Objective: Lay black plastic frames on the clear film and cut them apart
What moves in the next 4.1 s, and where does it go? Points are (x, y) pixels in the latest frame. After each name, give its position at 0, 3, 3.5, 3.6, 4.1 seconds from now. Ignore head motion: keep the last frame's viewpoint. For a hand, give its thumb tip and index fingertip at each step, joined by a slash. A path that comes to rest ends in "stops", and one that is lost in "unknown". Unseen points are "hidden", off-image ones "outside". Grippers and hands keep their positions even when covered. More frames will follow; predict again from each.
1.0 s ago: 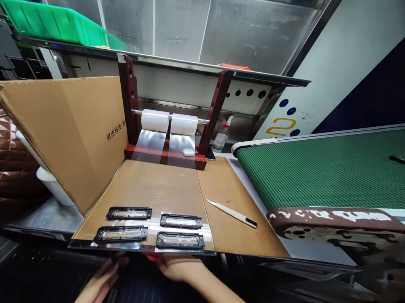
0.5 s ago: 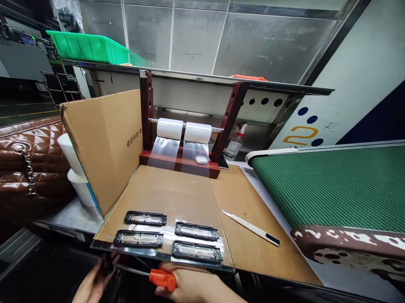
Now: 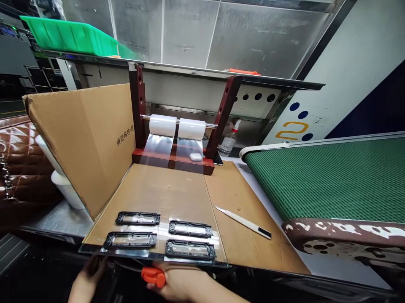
red-handled air blow gun: (151, 275) (190, 273) hidden hidden hidden
black plastic frame: (94, 265) (216, 213) (195, 209) (192, 211) (189, 212)
left hand: (106, 253)/(105, 253) (166, 190)/(163, 185) (179, 186)/(179, 196) stops
right hand: (148, 289)/(149, 270) (226, 240)/(225, 227) (207, 222)/(205, 208) (206, 223)/(204, 210) (202, 223)/(201, 210)

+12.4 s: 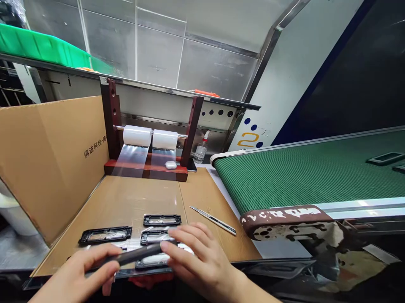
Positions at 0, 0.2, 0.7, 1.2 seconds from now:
black plastic frame: (131, 255) (133, 227) (125, 206) (116, 216)
left hand: (117, 260)/(120, 268) (119, 226)/(114, 250) (92, 185)/(99, 188) (101, 190)/(110, 195)
right hand: (173, 256)/(165, 247) (159, 222)/(153, 214) (143, 210)/(139, 198) (131, 219)/(128, 208)

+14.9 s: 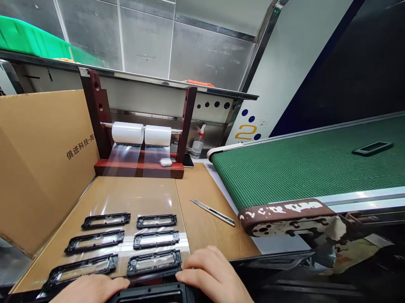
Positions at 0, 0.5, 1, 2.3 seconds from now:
black plastic frame: (153, 295) (163, 230) (167, 201) (157, 206)

